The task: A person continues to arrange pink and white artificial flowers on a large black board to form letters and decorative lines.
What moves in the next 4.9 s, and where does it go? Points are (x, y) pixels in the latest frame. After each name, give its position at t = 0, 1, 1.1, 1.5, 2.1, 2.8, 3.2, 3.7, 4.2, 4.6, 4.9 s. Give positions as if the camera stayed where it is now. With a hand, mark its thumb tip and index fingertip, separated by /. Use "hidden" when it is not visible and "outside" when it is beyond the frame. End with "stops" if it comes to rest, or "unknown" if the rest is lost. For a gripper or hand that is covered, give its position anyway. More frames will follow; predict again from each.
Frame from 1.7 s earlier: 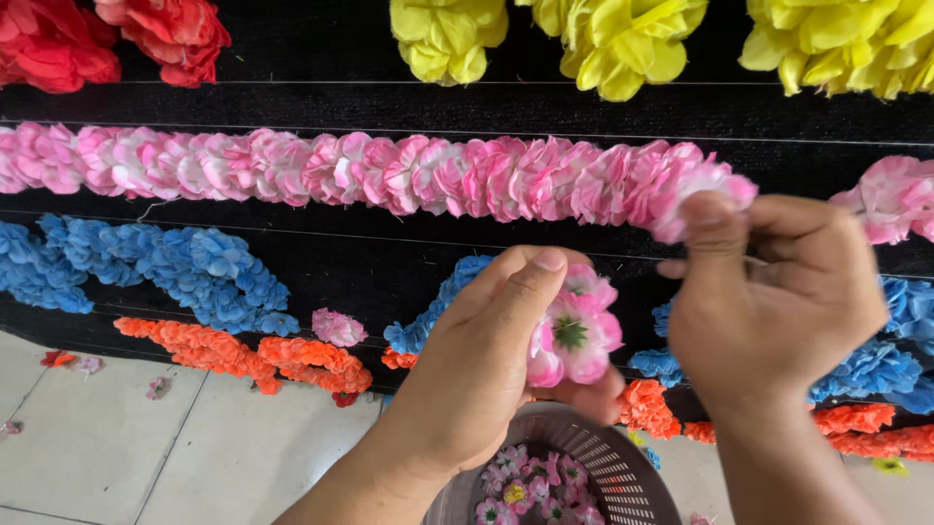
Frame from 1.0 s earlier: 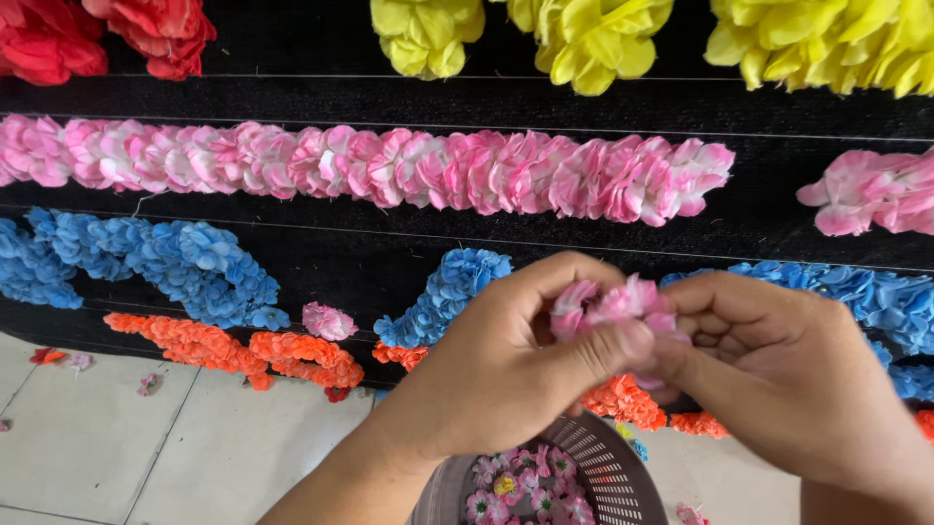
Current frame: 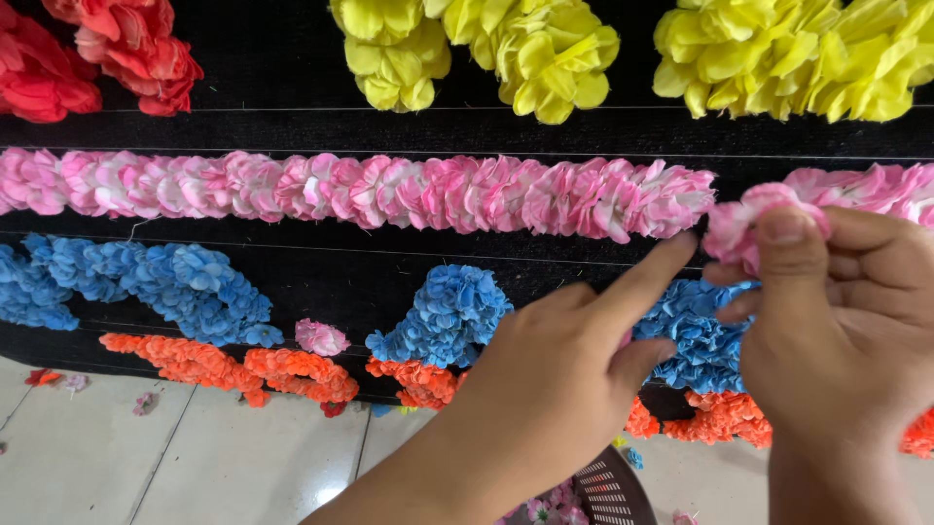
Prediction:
brown perforated plastic basket: (584, 493) (584, 493) (584, 493) (584, 493) (584, 493) (584, 493) (584, 493) (584, 493) (584, 493) (584, 493) outside
pink and white artificial flower: (759, 223) (730, 188) (738, 200) (738, 200) (738, 200) hidden hidden hidden hidden hidden hidden
cluster of pink and white flowers: (854, 197) (854, 197) (854, 197) (873, 265) hidden hidden (750, 284) hidden hidden hidden hidden
pink and white artificial flower: hidden hidden hidden hidden (821, 242) (776, 190) hidden hidden hidden hidden hidden
pink and white artificial flower: hidden hidden hidden hidden hidden (832, 219) (801, 197) hidden hidden hidden hidden
left hand: (670, 362)/(690, 247) (616, 315)/(687, 226) (622, 332)/(658, 265) (849, 370)/(791, 266) (671, 332)/(730, 227) (646, 323)/(758, 203) (755, 311)/(805, 196) (703, 338)/(779, 219) (696, 323)/(806, 206) (539, 417)/(518, 397) (460, 475)/(462, 458)
right hand: (792, 208)/(803, 229) (716, 179)/(737, 251) (907, 211)/(807, 279) (880, 276)/(886, 256) (834, 227)/(831, 222) (852, 197)/(847, 210) (815, 227)/(801, 253) (812, 188)/(811, 198) (899, 200)/(896, 228) (752, 290)/(720, 270) outside/(514, 488)

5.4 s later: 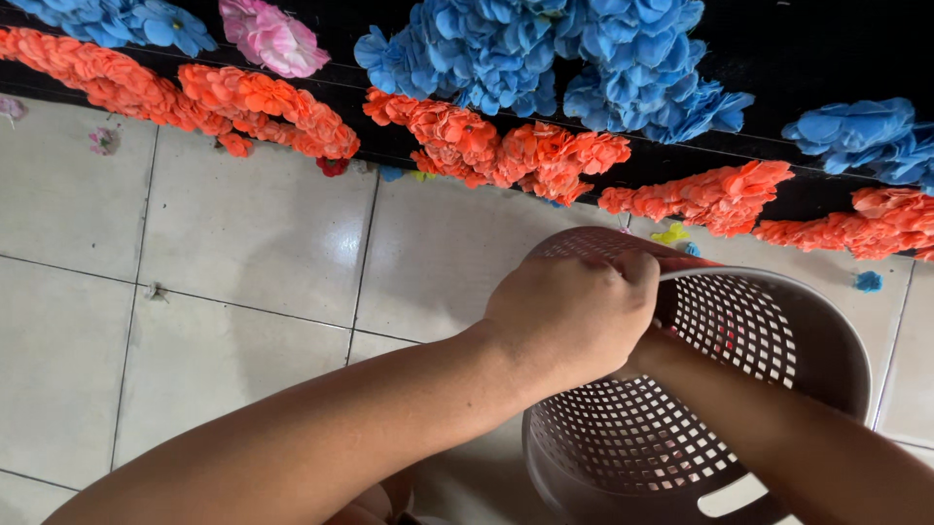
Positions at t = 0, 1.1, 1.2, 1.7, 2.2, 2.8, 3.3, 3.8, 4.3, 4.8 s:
brown perforated plastic basket: (693, 386) (731, 347) stops
handful of pink and white flowers: hidden (692, 301) (698, 313) outside hidden hidden hidden hidden hidden hidden
left hand: (620, 330)/(615, 290) (685, 182)/(774, 248) (729, 224)/(786, 250) outside unknown
right hand: (563, 276)/(587, 286) (740, 293)/(689, 245) (750, 311)/(719, 263) outside unknown

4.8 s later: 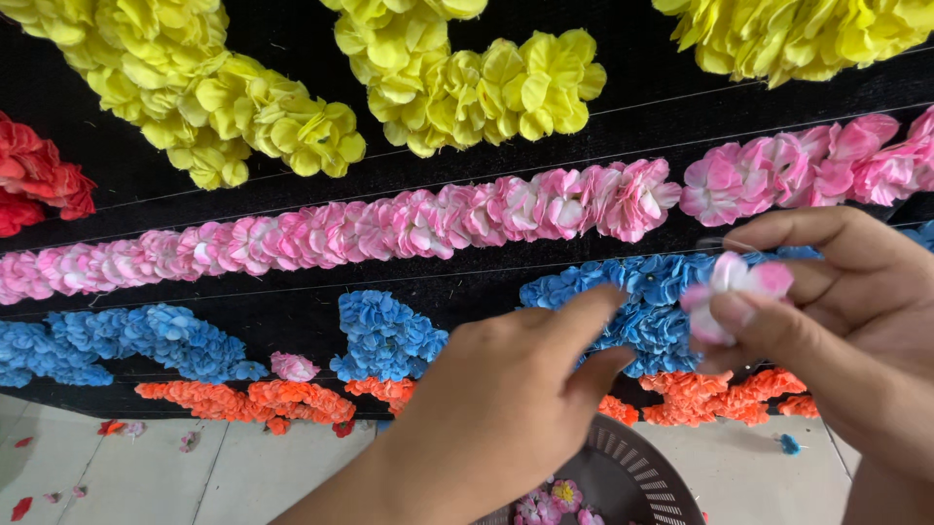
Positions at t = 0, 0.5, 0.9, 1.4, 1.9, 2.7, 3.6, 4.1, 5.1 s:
handful of pink and white flowers: (605, 376) (595, 338) (587, 308) (620, 303) (624, 269) (634, 291) (642, 287) (647, 285) (625, 272)
pink and white artificial flower: (734, 296) (670, 172) (678, 185) (678, 185) hidden hidden hidden hidden hidden
cluster of pink artificial flowers: (737, 179) (737, 179) (792, 186) (790, 215) (677, 192) hidden hidden hidden hidden
left hand: (625, 362)/(618, 298) (613, 279)/(624, 208) (660, 282)/(641, 236) (630, 315)/(620, 310) (605, 301)/(640, 200) (616, 324)/(663, 202) (702, 224)/(692, 157) (657, 321)/(648, 246) (642, 283)/(639, 242)
right hand: (723, 309)/(727, 278) (673, 168)/(693, 217) (752, 217)/(756, 218) (780, 213)/(785, 231) (701, 176)/(704, 190) (709, 176)/(719, 204) (749, 166)/(774, 211) (807, 217)/(806, 214) (820, 219)/(812, 230)

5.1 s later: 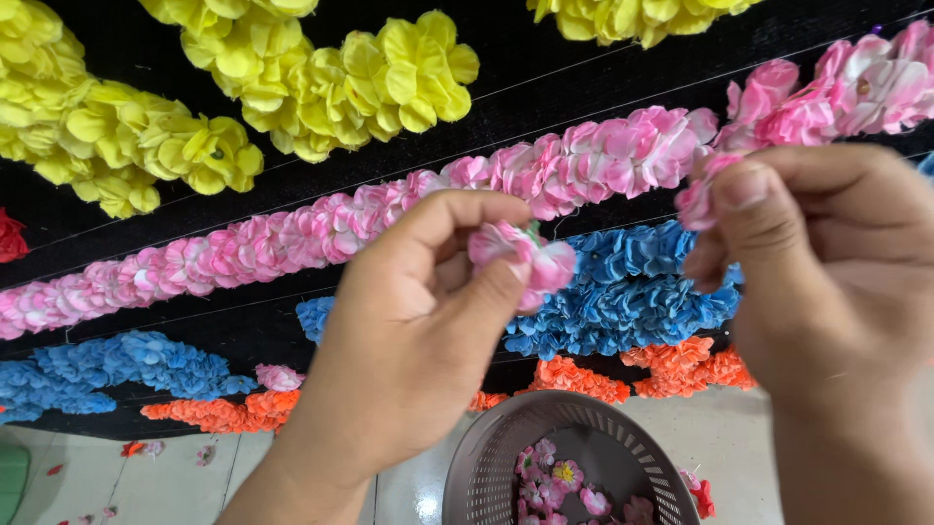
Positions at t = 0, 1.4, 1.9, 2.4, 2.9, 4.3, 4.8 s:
brown perforated plastic basket: (572, 467) (572, 467) (591, 497) (720, 465) (756, 424) stops
pink and white artificial flower: (706, 190) (682, 130) hidden hidden hidden hidden hidden
small cluster of pink and white flowers: hidden hidden hidden (850, 74) (787, 204) (751, 198) hidden
pink and white artificial flower: hidden hidden hidden hidden hidden (861, 109) (755, 87)
left hand: (536, 273)/(537, 230) (498, 386)/(505, 334) (480, 458)/(479, 468) (588, 436)/(578, 456) (854, 214)/(807, 206) (695, 250)/(748, 168) (686, 255)/(738, 122)
right hand: (720, 186)/(718, 198) (740, 145)/(757, 144) (800, 114)/(785, 139) (866, 78)/(871, 77) (802, 259)/(779, 209) (896, 101)/(886, 126) (773, 92)/(797, 110)

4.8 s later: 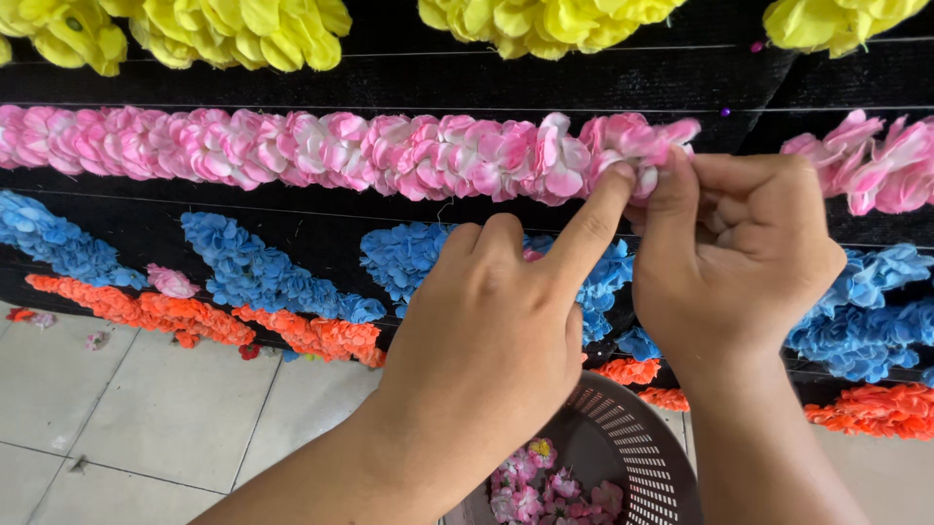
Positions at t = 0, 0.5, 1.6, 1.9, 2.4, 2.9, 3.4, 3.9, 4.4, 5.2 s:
pink and white artificial flower: hidden (779, 182) (759, 153) (767, 167) (767, 167) hidden hidden hidden hidden hidden
cluster of pink and white flowers: hidden hidden (860, 152) (895, 171) (735, 299) (737, 288) (740, 277) (714, 286) (836, 229) hidden
pink and white artificial flower: hidden hidden hidden hidden (854, 247) (797, 181) (786, 161) (786, 161) hidden hidden
pink and white artificial flower: hidden hidden hidden hidden hidden hidden (785, 289) (904, 185) (843, 155) (843, 155)
left hand: (547, 298)/(623, 181) (551, 300)/(664, 181) (568, 259)/(663, 161) (679, 296)/(725, 190) (696, 305)/(744, 254) (569, 284)/(698, 168) (698, 307)/(778, 205) (697, 308)/(701, 293) (723, 306)/(828, 214) (856, 311)/(925, 162)
right hand: (678, 159)/(693, 185) (797, 202)/(816, 207) (777, 154)/(765, 210) (882, 179)/(869, 192) (808, 255)/(794, 255) (789, 176)/(766, 195) (757, 286)/(758, 263) (905, 183)/(904, 188) (807, 246)/(796, 242) outside

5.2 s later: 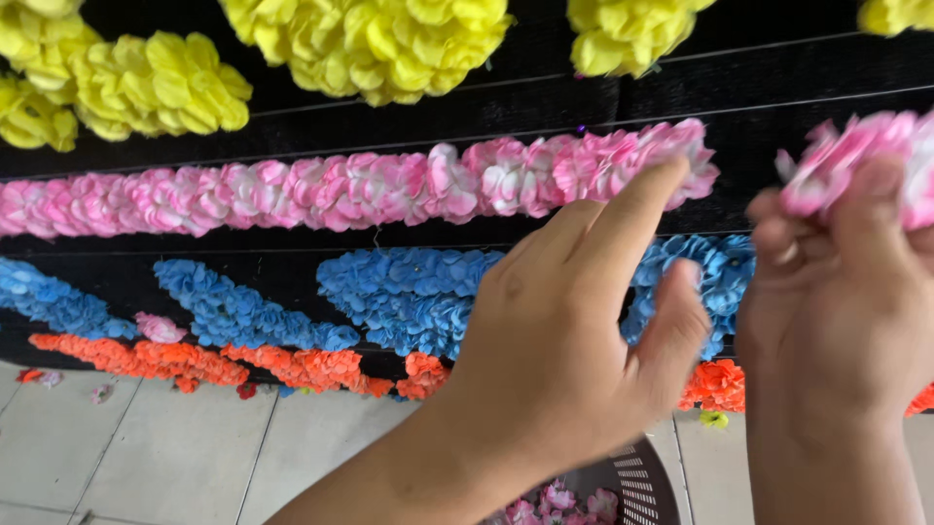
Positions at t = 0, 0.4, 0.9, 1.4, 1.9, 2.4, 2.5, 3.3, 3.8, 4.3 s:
cluster of pink artificial flowers: (854, 168) (689, 285) (627, 269) hidden hidden hidden hidden hidden hidden hidden
pink and white artificial flower: hidden hidden hidden (796, 167) (802, 140) (768, 166) (768, 166) hidden hidden hidden
bunch of pink artificial flowers: hidden outside outside outside outside (812, 239) (768, 303) (750, 238) (809, 233) (865, 228)
left hand: (673, 288)/(690, 160) (671, 296)/(662, 294) (617, 275)/(652, 250) (595, 280)/(689, 171) (628, 329)/(672, 227) (780, 431)/(732, 290) (751, 359)/(725, 270) (697, 264)/(714, 173) (672, 320)/(738, 178) (753, 297)/(879, 157)
right hand: (864, 170)/(808, 185) (692, 285)/(692, 266) (690, 143)/(713, 184) (763, 168)/(762, 186) (734, 143)/(725, 195) (777, 278)/(744, 277) (733, 302)/(727, 277) (761, 124)/(783, 184) (785, 137)/(806, 186) (837, 216)/(827, 220)

